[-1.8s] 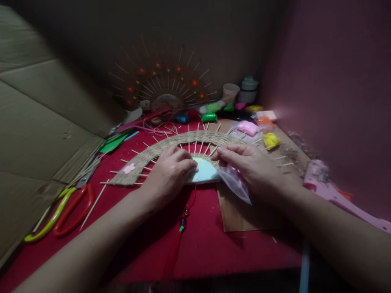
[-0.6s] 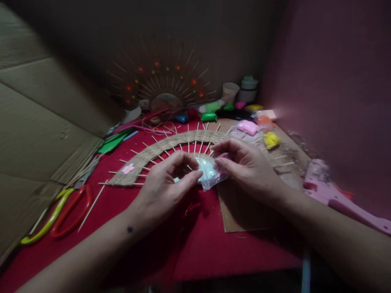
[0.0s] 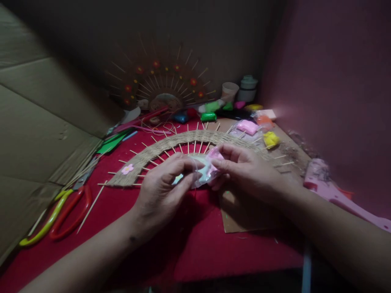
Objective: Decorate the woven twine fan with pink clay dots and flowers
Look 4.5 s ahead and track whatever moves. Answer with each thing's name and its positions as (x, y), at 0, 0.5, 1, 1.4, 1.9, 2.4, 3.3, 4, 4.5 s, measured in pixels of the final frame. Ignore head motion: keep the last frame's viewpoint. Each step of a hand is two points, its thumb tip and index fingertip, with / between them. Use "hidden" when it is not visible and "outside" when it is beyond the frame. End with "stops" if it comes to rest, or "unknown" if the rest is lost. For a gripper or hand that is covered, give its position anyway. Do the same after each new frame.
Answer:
clear plastic bag of pink clay: (206, 168) (204, 172) (202, 174) (203, 174) (204, 176) (203, 169) (202, 168) (204, 171) (205, 174)
left hand: (199, 172)/(204, 173) (199, 173)/(204, 179) (197, 174)/(198, 185) (201, 179)/(208, 181) (199, 181)/(205, 181) (196, 173)/(199, 178) (200, 176)/(205, 176) (203, 179)/(205, 178) (204, 182)/(209, 175)
right hand: (211, 162)/(210, 159) (214, 172)/(209, 154) (213, 180)/(205, 158) (214, 182)/(208, 158) (213, 188)/(207, 163) (209, 187)/(205, 157) (209, 172)/(205, 157) (206, 180)/(205, 160) (205, 183)/(206, 171)

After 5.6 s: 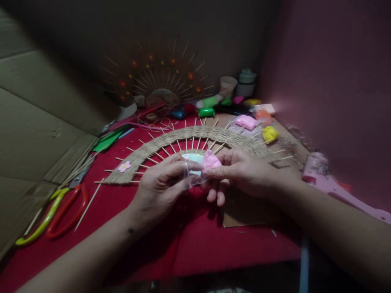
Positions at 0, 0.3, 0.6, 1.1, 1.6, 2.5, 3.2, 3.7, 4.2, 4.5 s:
clear plastic bag of pink clay: (202, 169) (204, 173) (201, 172) (206, 162) (210, 155) (210, 151) (211, 150) (211, 149) (213, 145) (214, 144)
left hand: (198, 175)/(207, 171) (202, 179)/(207, 178) (194, 181)/(197, 189) (171, 153)/(171, 154) (172, 154)/(168, 143) (171, 147)/(171, 156) (169, 146)/(171, 159) (174, 151)/(178, 159) (172, 152)/(173, 161) (178, 155)/(186, 153)
right hand: (202, 174)/(202, 181) (195, 183)/(204, 193) (199, 179)/(203, 192) (206, 167)/(210, 177) (209, 159)/(214, 167) (211, 154)/(216, 162) (211, 155)/(216, 162) (212, 153)/(216, 161) (215, 148)/(218, 156) (216, 148)/(219, 154)

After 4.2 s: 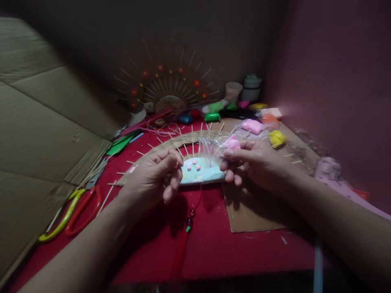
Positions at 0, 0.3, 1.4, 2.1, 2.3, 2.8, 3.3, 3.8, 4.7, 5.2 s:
clear plastic bag of pink clay: (221, 149) (221, 148) (222, 148) (223, 148) (223, 149) (220, 155) (215, 191) (214, 207) stops
small pink clay ball: (180, 161) (181, 161) (179, 161) (179, 160) (176, 158) (177, 156) (186, 166) (204, 181) (202, 176) (208, 181)
left hand: (181, 156)/(182, 165) (187, 159)/(194, 157) (182, 157)/(185, 158) (185, 161)/(182, 161) (179, 155)/(181, 159) (181, 161)/(182, 153) (190, 170)/(191, 163) (207, 183)/(206, 182) (201, 178)/(202, 181) (212, 183)/(209, 186)
right hand: (222, 153)/(225, 160) (223, 152)/(226, 158) (223, 151)/(226, 159) (224, 152)/(227, 159) (223, 151)/(227, 158) (221, 161)/(224, 161) (222, 184)/(214, 179) (214, 179)/(213, 182) (216, 168)/(218, 172) (213, 180)/(212, 184)

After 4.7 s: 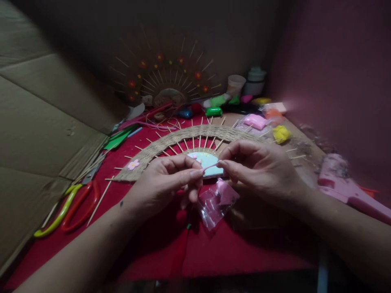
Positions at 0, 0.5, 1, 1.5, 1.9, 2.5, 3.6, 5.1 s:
small pink clay ball: (203, 172) (210, 177) (197, 167) (193, 163) (186, 160) (191, 163) (172, 153) hidden
left hand: (203, 174)/(203, 177) (215, 179)/(211, 182) (199, 170)/(206, 168) (195, 167)/(201, 162) (190, 159)/(196, 158) (193, 163)/(199, 164) (183, 155)/(176, 155) (191, 167)/(190, 170)
right hand: (219, 163)/(220, 167) (215, 176)/(214, 181) (220, 156)/(223, 157) (223, 154)/(222, 151) (223, 149)/(224, 154) (225, 153)/(231, 151) (229, 140)/(236, 151) (227, 150)/(230, 149)

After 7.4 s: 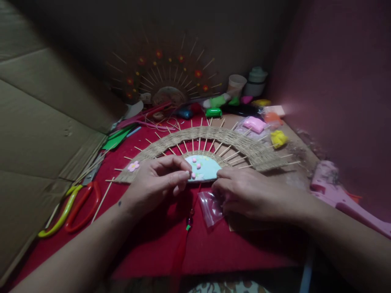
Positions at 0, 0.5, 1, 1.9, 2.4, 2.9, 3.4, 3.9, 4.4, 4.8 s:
clear plastic bag of pink clay: (214, 207) (219, 192) (218, 183) (212, 178) (211, 180) (212, 180) (211, 182) (209, 181) (210, 183) (210, 185)
left hand: (188, 175)/(188, 175) (201, 195)/(201, 198) (200, 184)/(202, 186) (196, 181)/(200, 179) (202, 182)/(207, 183) (205, 186)/(212, 179) (204, 184)/(210, 187) (205, 190)/(210, 174) (203, 188)/(206, 190) (206, 191)/(210, 185)
right hand: (227, 202)/(223, 202) (223, 185)/(215, 183) (220, 174)/(214, 172) (213, 180)/(208, 160) (210, 183)/(207, 162) (209, 182)/(206, 164) (210, 191)/(202, 165) (211, 192)/(201, 164) (209, 192)/(202, 167) (207, 196)/(202, 169)

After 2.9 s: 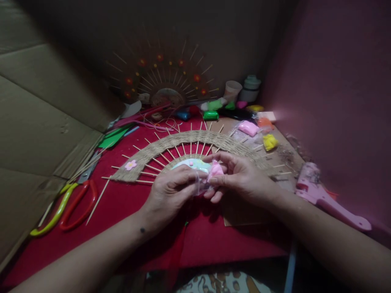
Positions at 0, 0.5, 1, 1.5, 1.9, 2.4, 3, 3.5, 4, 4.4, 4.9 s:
clear plastic bag of pink clay: (210, 177) (209, 180) (207, 179) (207, 181) (208, 183) (210, 187) (208, 181) (211, 175) (222, 199) (223, 206) (222, 209)
small pink clay ball: hidden hidden hidden hidden hidden hidden (197, 183) (188, 174) (184, 170) (183, 173) (170, 157)
left hand: (203, 183)/(210, 177) (203, 182)/(207, 185) (203, 187)/(208, 173) (201, 186)/(203, 188) (203, 188)/(207, 183) (206, 197)/(209, 198) (200, 184)/(198, 189) (192, 177)/(190, 178) (190, 176)/(195, 169) (190, 178)/(193, 176) (174, 156)/(179, 153)
right hand: (207, 180)/(204, 163) (208, 188)/(201, 165) (209, 189)/(200, 164) (207, 189)/(200, 166) (205, 193)/(200, 169) (206, 202)/(194, 173) (209, 189)/(197, 169) (216, 180)/(206, 164) (218, 191)/(219, 192) (218, 200)/(222, 201) (219, 205)/(220, 204)

